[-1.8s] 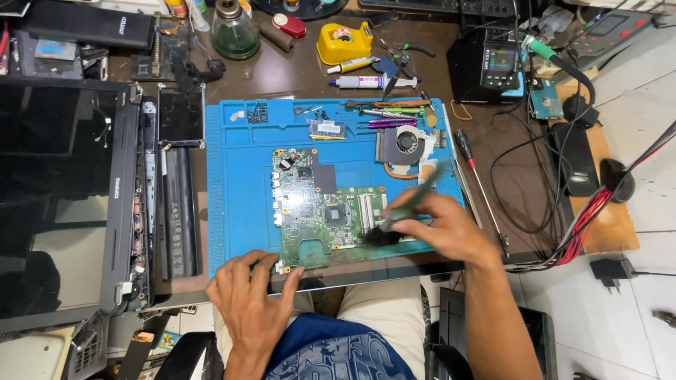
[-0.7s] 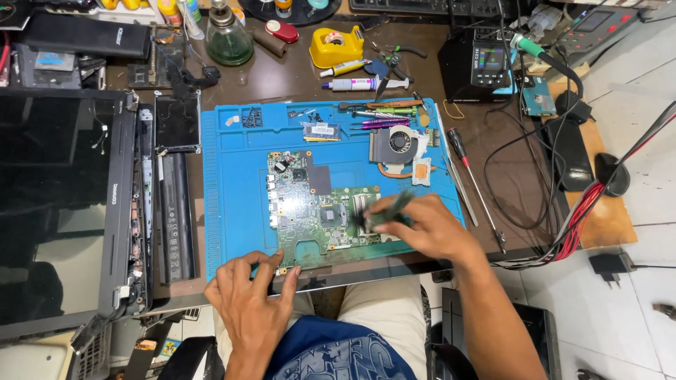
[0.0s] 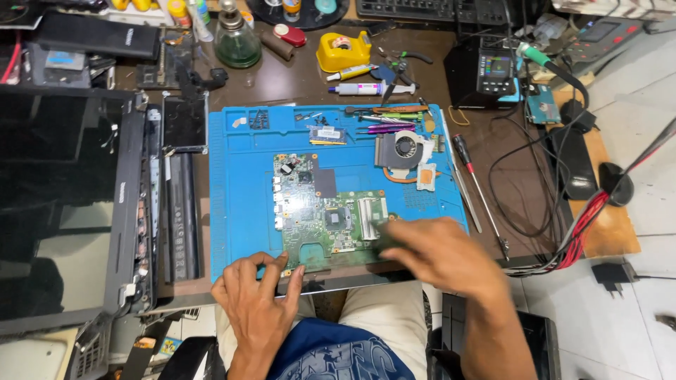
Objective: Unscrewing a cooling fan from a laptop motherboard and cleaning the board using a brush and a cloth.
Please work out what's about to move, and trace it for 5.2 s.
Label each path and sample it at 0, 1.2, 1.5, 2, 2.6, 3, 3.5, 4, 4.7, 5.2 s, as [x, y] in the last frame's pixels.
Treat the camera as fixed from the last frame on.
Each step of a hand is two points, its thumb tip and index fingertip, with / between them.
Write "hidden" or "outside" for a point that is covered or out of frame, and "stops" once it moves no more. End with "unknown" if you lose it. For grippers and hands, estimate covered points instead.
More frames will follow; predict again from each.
green-handled paintbrush: [387, 230] [440, 218] [440, 222] [448, 221] [437, 225] [394, 194] [456, 181] [427, 198] stops
right hand: [386, 256]/[387, 240] [437, 228]/[430, 216] [438, 233]/[432, 220] [443, 231]/[437, 215] [434, 236]/[423, 224] [386, 204]/[385, 187] [450, 202]/[450, 168] [548, 181]/[539, 186] [570, 183]/[602, 164] [581, 173]/[597, 169]

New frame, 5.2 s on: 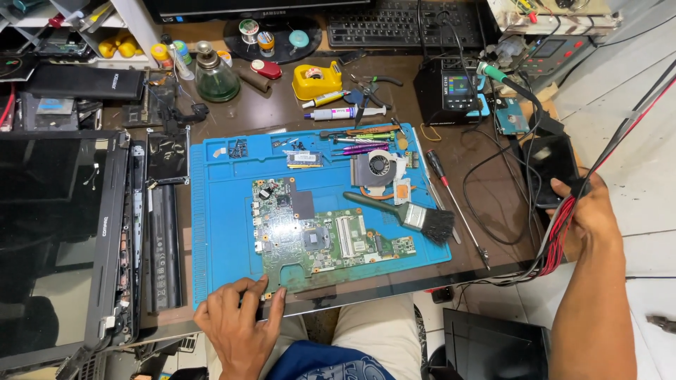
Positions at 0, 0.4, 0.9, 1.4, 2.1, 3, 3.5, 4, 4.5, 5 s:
green-handled paintbrush: [402, 212] [402, 212] [402, 212] [402, 212] [402, 212] [402, 212] [402, 212] [402, 212] [395, 211] [409, 247]
black smartphone: [551, 169] [553, 174] [558, 162] [552, 148] [551, 148] [551, 149] [548, 150] [543, 154] stops
right hand: [552, 179]/[567, 174] [558, 203]/[568, 181] [553, 190]/[568, 173] [550, 168]/[557, 150] [547, 176]/[560, 149] [544, 177]/[556, 153] [551, 168]/[575, 153] [649, 190]/[643, 185] [416, 232]/[414, 205] [389, 267]/[391, 234]

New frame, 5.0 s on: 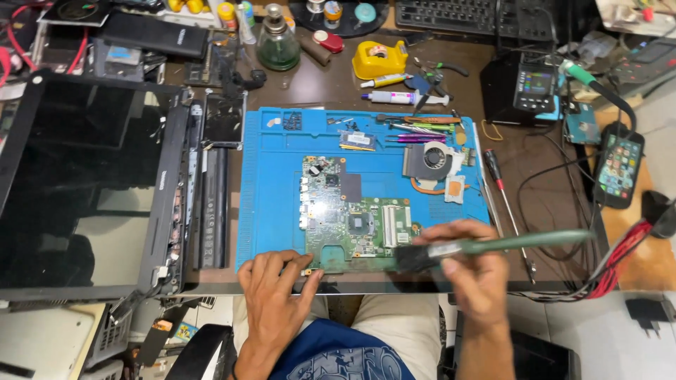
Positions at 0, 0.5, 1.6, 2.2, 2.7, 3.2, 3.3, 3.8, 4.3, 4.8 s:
green-handled paintbrush: [475, 247] [340, 181] [450, 227] [348, 163] [427, 167] [501, 202] [497, 205] stops
left hand: [320, 272]/[313, 261] [318, 272]/[299, 266] [308, 183]/[314, 164] [313, 177]/[316, 168] [315, 179]/[317, 169] unknown
right hand: [446, 264]/[453, 230] [323, 177]/[318, 160] [436, 232]/[435, 210] [343, 169]/[334, 151] [402, 171]/[408, 149] [493, 209]/[508, 184] [491, 208]/[505, 186] [482, 212]/[515, 182] [516, 229]/[516, 241] [459, 265]/[459, 239]

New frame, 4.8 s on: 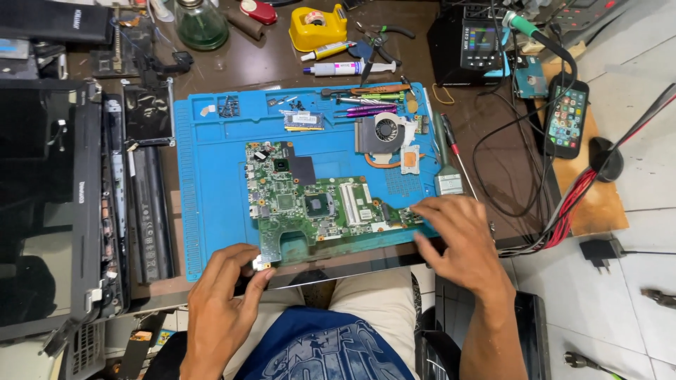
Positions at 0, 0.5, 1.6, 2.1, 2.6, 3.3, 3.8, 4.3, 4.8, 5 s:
green-handled paintbrush: [446, 169] [446, 169] [446, 169] [446, 169] [446, 169] [441, 172] [454, 176] [294, 218] [303, 271] [331, 227]
green laptop motherboard: [314, 203] [310, 169] [299, 212] [297, 213] stops
left hand: [269, 271]/[259, 255] [262, 196]/[237, 189] [234, 167]/[221, 171] [221, 192]/[197, 166] [258, 308]/[219, 228] [280, 307]/[235, 236] [266, 310]/[233, 242] [272, 305]/[235, 240] stops
right hand: [414, 235]/[412, 209] [439, 182]/[428, 182] [366, 215]/[363, 176] [369, 210]/[373, 185] [386, 204]/[379, 186] [436, 181]/[453, 162] [440, 175]/[464, 167] [306, 233]/[289, 213] [305, 279]/[291, 280] [319, 249]/[321, 220]

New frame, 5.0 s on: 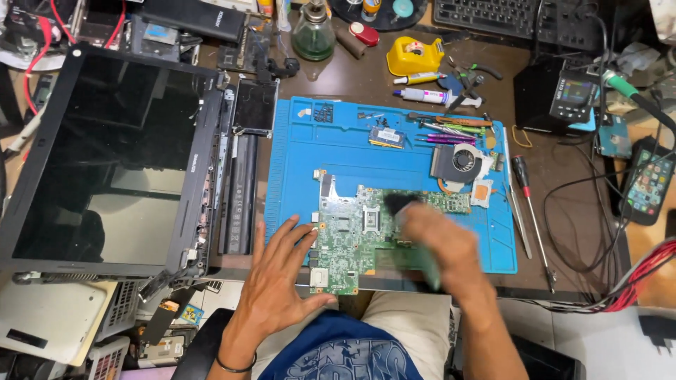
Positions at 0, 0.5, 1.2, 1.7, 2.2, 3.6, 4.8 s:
green-handled paintbrush: [414, 239] [428, 269] [445, 256] [467, 221] [381, 266] [541, 232] [542, 238]
green laptop motherboard: [370, 225] [374, 223] [376, 221] [375, 220] [374, 223] [370, 225] [303, 105]
left hand: [339, 299]/[318, 230] [339, 297]/[319, 230] [336, 297]/[324, 231] [336, 297]/[324, 233] [340, 297]/[317, 224] [389, 271]/[395, 192] [321, 132]/[331, 72]
right hand: [390, 258]/[400, 230] [415, 277]/[405, 270] [421, 272]/[421, 248] [452, 215]/[454, 200] [387, 260]/[358, 261] [527, 231]/[550, 210] [532, 242]/[550, 220]

